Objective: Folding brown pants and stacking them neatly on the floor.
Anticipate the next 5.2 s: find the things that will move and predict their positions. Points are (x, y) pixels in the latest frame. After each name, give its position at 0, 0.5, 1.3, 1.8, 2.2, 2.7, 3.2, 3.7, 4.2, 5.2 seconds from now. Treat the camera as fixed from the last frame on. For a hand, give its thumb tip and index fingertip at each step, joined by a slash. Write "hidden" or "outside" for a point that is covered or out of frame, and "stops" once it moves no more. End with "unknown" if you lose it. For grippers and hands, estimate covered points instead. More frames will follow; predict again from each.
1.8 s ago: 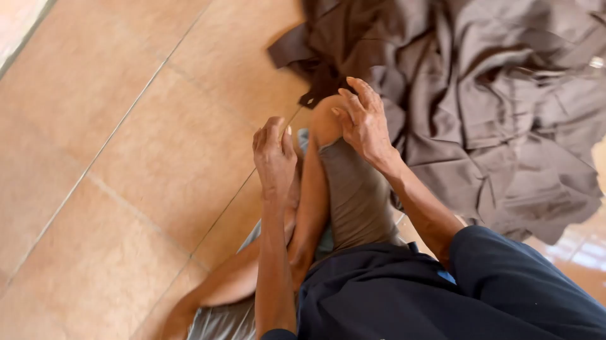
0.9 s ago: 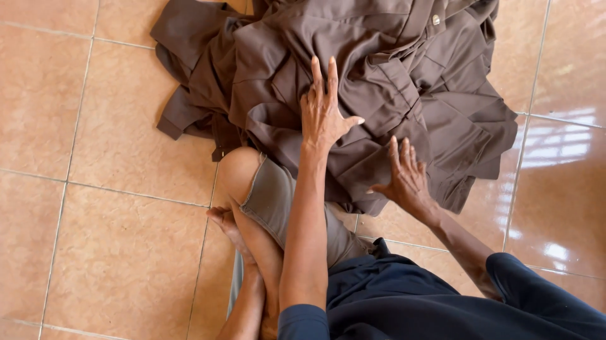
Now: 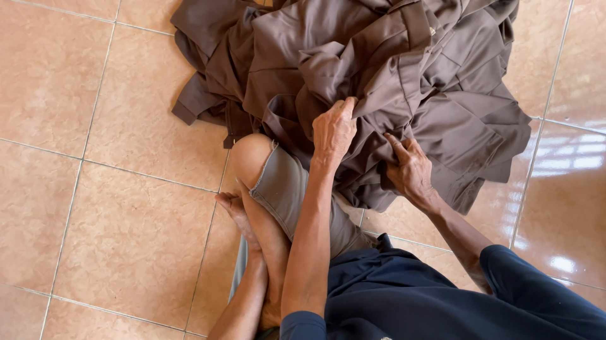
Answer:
brown pants: (369, 90) (320, 108) (76, 300) (154, 312) (178, 280) (75, 306) (132, 314) (149, 296) outside outside
left hand: (354, 116)/(354, 101) (304, 126)/(297, 118) (0, 339)/outside (137, 339)/outside (211, 290)/(180, 312) outside (159, 333)/outside (239, 299)/(192, 312) outside (202, 310)/(153, 326)
right hand: (387, 159)/(385, 136) (339, 143)/(332, 126) (90, 240)/(63, 249) (162, 286)/(127, 280) (212, 254)/(185, 231) (71, 276)/(82, 246) (182, 338)/(173, 296) (179, 269)/(183, 237) (156, 318)/(159, 304) (196, 303)/(209, 284)

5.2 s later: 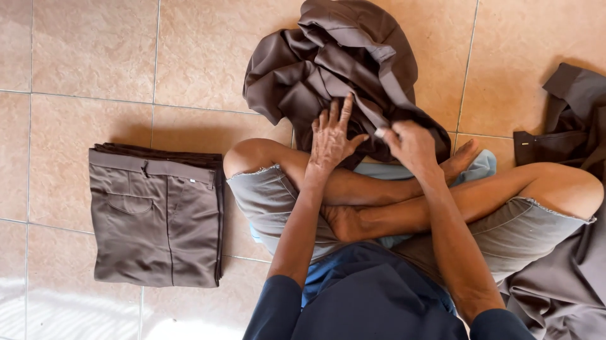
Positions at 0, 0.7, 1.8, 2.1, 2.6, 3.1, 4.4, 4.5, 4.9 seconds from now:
brown pants: (341, 76) (352, 75) (373, 79) (374, 79) (387, 84) (368, 93) (375, 106) (376, 100) (380, 96)
left hand: (367, 137)/(349, 95) (365, 112)/(351, 76) (386, 120)/(368, 101) (375, 110)/(369, 104) (389, 131)/(367, 112) (391, 142)/(366, 120) (393, 152)/(370, 122) (388, 146)/(369, 119) (385, 138)/(368, 116)
right hand: (381, 134)/(399, 141) (429, 101)/(457, 74) (445, 77)/(443, 71) (427, 88)/(422, 85) (448, 83)/(456, 90) (400, 120)/(406, 112) (430, 119)/(429, 116) (438, 119)/(439, 112) (430, 123)/(428, 120)

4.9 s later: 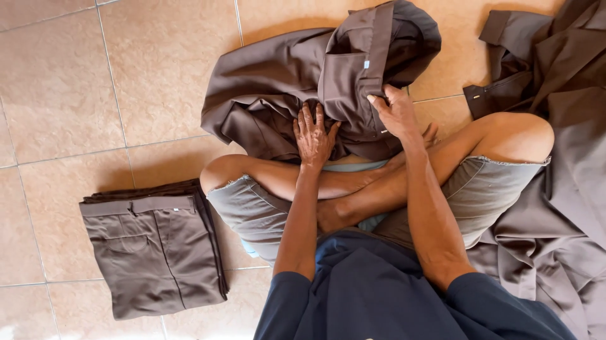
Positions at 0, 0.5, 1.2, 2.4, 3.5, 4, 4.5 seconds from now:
brown pants: (317, 83) (318, 77) (311, 84) (310, 84) (303, 96) (288, 94) (266, 52)
left hand: (340, 122)/(319, 105) (337, 109)/(312, 79) (265, 106)/(269, 110) (315, 86)/(313, 79) (352, 108)/(358, 88) (356, 78)/(356, 55) (157, 46)/(144, 45)
right hand: (372, 98)/(369, 95) (366, 101)/(364, 91) (386, 103)/(400, 110) (383, 125)/(383, 104) (376, 114)/(369, 105) (290, 158)/(282, 141) (419, 82)/(430, 78)

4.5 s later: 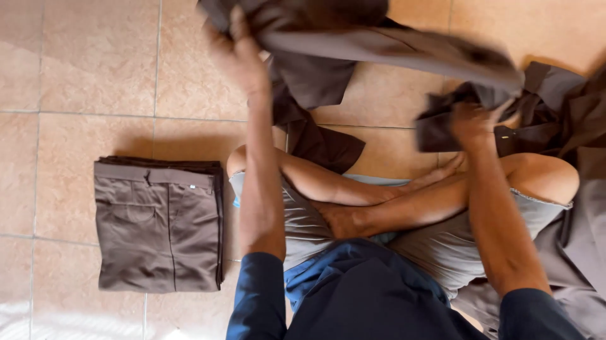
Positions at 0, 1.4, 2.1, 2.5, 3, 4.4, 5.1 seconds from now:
brown pants: (331, 47) (366, 71) (354, 74) (352, 75) (354, 79) (359, 83) (358, 82)
left hand: (243, 15)/(231, 11) (217, 67)/(200, 64) (218, 101)/(214, 101) (217, 99)/(212, 99) (209, 106)/(206, 113) (210, 110)/(207, 115) (210, 113)/(207, 118)
right hand: (461, 110)/(471, 109) (465, 118)/(468, 112) (416, 81)/(409, 65) (445, 45)/(449, 52) (429, 103)/(423, 94) (422, 76)/(433, 57) (424, 66)/(420, 60)

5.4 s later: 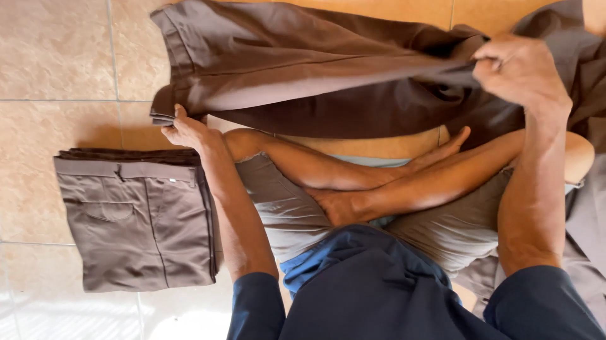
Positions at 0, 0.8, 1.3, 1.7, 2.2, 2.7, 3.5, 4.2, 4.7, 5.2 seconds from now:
brown pants: (350, 74) (351, 84) (343, 88) (338, 88) (360, 86) (382, 72) (319, 68) (329, 58) (335, 32) (335, 32)
left hand: (177, 109)/(175, 113) (176, 100)/(165, 110) (175, 98)/(164, 108) (173, 99)/(162, 107) (187, 86)/(149, 102) (361, 103)/(370, 80) (197, 38)/(200, 20) (240, 109)/(242, 106) (279, 101)/(282, 84) (277, 104)/(273, 82)
right hand: (491, 64)/(475, 53) (410, 124)/(410, 121) (388, 128)/(386, 128) (384, 129)/(367, 129) (390, 126)/(385, 122) (395, 92)/(392, 83) (459, 27)/(464, 14) (417, 88)/(423, 92) (403, 111)/(419, 76) (452, 48)/(465, 38)

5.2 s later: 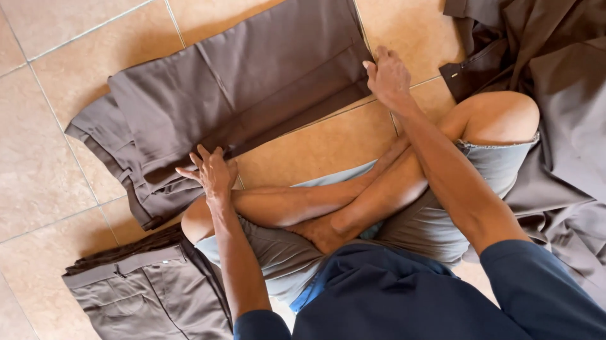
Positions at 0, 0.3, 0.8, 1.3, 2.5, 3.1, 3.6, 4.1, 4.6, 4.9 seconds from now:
brown pants: (232, 99) (232, 97) (232, 106) (234, 117) (242, 102) (251, 113) (252, 114) (219, 116) (240, 95) (246, 96)
left hand: (230, 165)/(220, 146) (252, 143)/(248, 131) (242, 139)/(245, 137) (256, 152)/(251, 148) (262, 144)/(251, 134) (261, 146)/(243, 121) (262, 146)/(246, 120) (261, 144)/(247, 118) (284, 143)/(276, 119) (287, 145)/(282, 124)
right hand: (368, 66)/(376, 53) (376, 62)/(379, 60) (381, 71)/(386, 73) (380, 77)/(389, 79) (388, 67)/(400, 56) (383, 77)/(391, 75) (380, 76)/(383, 75) (342, 82)/(341, 81) (395, 60)/(403, 47) (379, 70)/(383, 56)

